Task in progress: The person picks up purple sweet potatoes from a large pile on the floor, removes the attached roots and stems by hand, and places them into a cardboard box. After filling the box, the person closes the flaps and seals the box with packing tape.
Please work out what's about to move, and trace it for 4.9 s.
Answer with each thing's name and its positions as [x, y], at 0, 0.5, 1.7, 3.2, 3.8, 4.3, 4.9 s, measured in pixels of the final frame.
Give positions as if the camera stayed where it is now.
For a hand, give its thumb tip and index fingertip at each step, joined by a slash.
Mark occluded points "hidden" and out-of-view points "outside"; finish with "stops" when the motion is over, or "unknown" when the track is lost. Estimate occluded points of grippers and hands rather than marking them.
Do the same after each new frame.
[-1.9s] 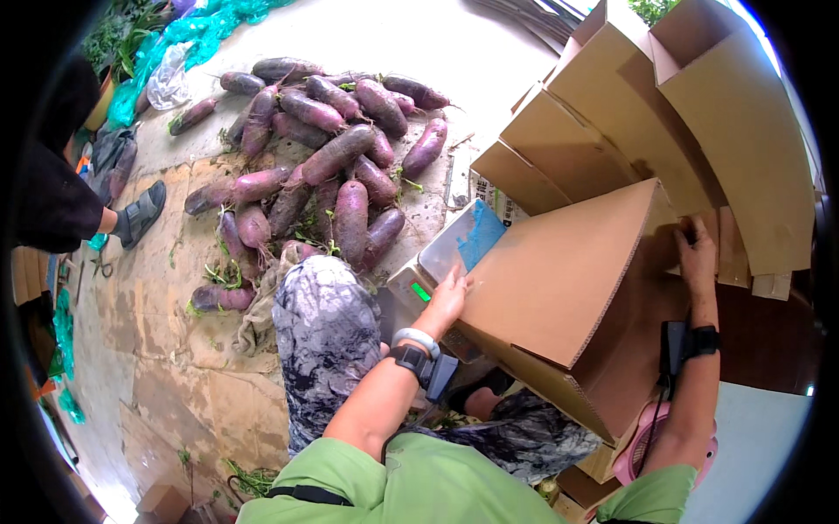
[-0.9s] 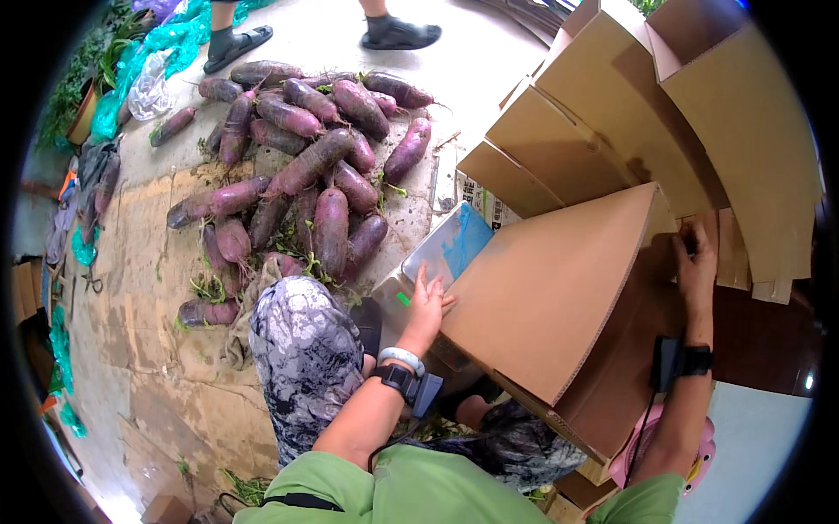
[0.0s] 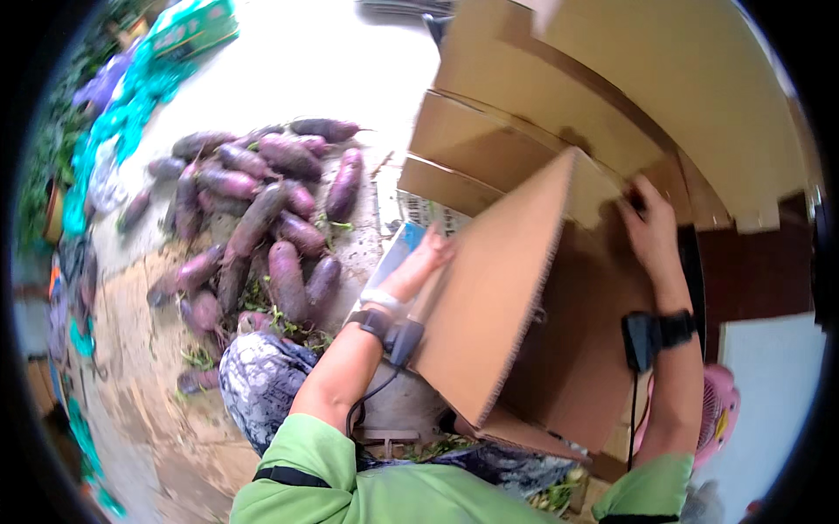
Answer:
brown cardboard packing box: [531, 301] [539, 311] [563, 313] [538, 284] [534, 298] [519, 288] [507, 287]
left hand: [442, 239]/[438, 223] [376, 234]/[386, 214] [489, 469]/[510, 428] [530, 336]/[518, 322] [535, 337]/[555, 272] [525, 336]/[525, 266] [507, 326]/[551, 312]
right hand: [623, 198]/[629, 189] [675, 228]/[673, 222] [512, 295]/[519, 292] [628, 229]/[633, 202] [586, 288]/[571, 276] [608, 288]/[615, 275] [564, 277]/[567, 258]

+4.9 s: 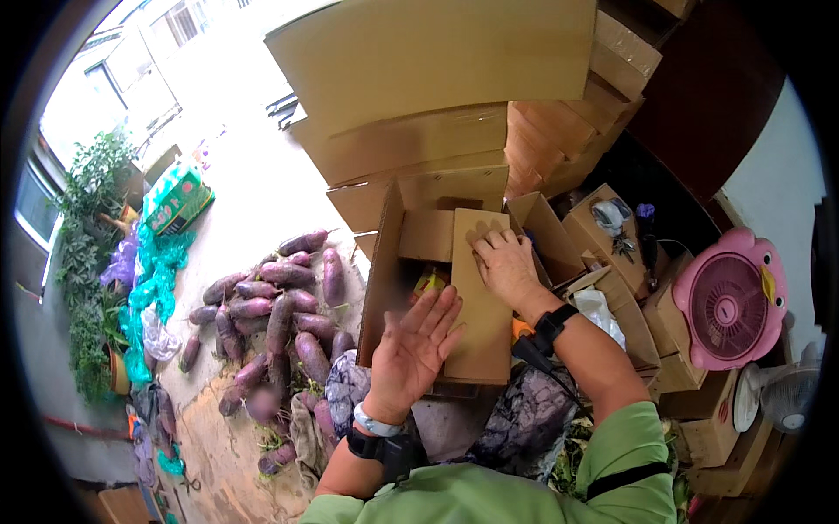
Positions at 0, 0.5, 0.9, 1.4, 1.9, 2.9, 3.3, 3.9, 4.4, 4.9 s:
brown cardboard packing box: [439, 291] [440, 292] [456, 299] [462, 298] [471, 294] [467, 294] [464, 296] [460, 294] [458, 293] [462, 288]
dirty beige rag: [307, 439] [307, 439] [307, 439] [308, 437] [311, 427] [309, 431] [305, 433] [291, 428] stops
left hand: [389, 309]/[436, 289] [246, 358]/[290, 310] [227, 389]/[248, 371] [303, 459]/[307, 458] [312, 444]/[309, 448] [297, 442]/[297, 447] [288, 443]/[289, 436] [247, 415]/[262, 433] [293, 331]/[276, 301] [428, 293]/[417, 240]
right hand: [483, 260]/[477, 245] [487, 259]/[484, 244] [498, 257]/[491, 240] [517, 244]/[508, 229] [522, 241]/[514, 229] [524, 243]/[515, 229] [521, 244]/[512, 230] [513, 254]/[500, 237] [504, 261]/[495, 246] [495, 260]/[493, 249]

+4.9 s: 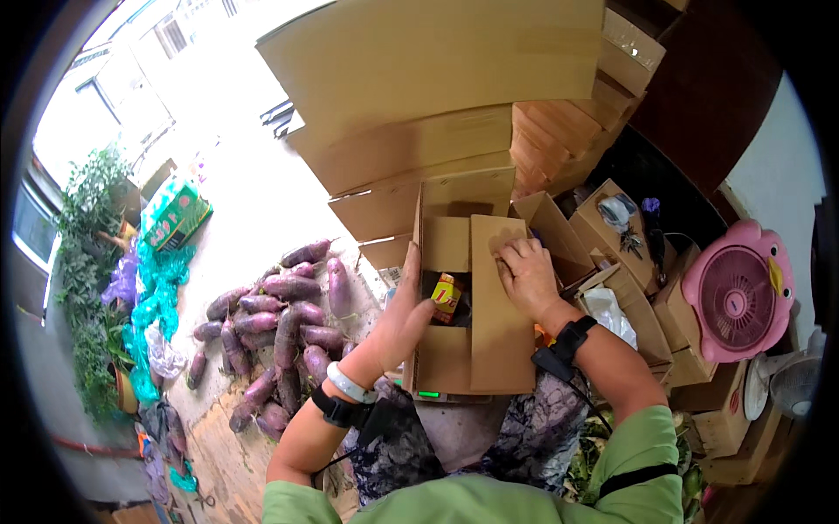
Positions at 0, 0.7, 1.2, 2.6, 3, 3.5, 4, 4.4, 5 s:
brown cardboard packing box: [469, 299] [457, 307] [456, 311] [468, 313] [463, 322] stops
blue and orange tape dispenser: hidden [543, 334] [536, 330] [443, 234] [448, 232] [444, 232] [414, 237] [428, 234] [440, 236]
left hand: [437, 308]/[422, 253] [470, 340]/[458, 285] [469, 354]/[460, 296] [492, 347]/[482, 301] [381, 259]/[397, 256] [400, 226]/[414, 230] [402, 235]/[406, 237] [383, 261]/[385, 264] [427, 268]/[426, 269]
right hand: [501, 267]/[498, 256] [499, 275]/[492, 261] [535, 347]/[540, 341] [475, 212]/[475, 219] [478, 211]/[481, 216] [470, 213]/[481, 217] [432, 205]/[461, 217] [442, 209]/[476, 213] [444, 214]/[484, 213]

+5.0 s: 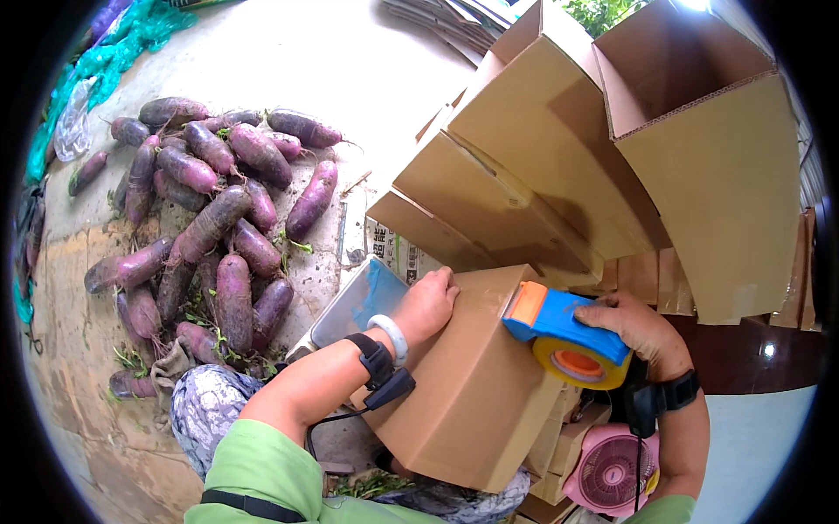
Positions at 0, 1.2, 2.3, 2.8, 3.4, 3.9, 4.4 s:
brown cardboard packing box: [461, 377] [500, 395] [495, 381] [485, 377] [492, 379] [492, 381] [502, 393]
blue and orange tape dispenser: [568, 337] [561, 339] [545, 402] [530, 383] [533, 380] [484, 386] [581, 457]
left hand: [454, 288]/[447, 284] [483, 458]/[514, 406] [463, 456]/[480, 396] [454, 458]/[470, 393] [457, 450]/[482, 394] [463, 450]/[493, 394] [494, 457]/[508, 420]
right hand: [580, 313]/[581, 322] [566, 318]/[560, 315] [554, 405]/[545, 397] [537, 378]/[533, 377] [512, 361]/[509, 352] [482, 377]/[487, 372] [594, 468]/[591, 451]

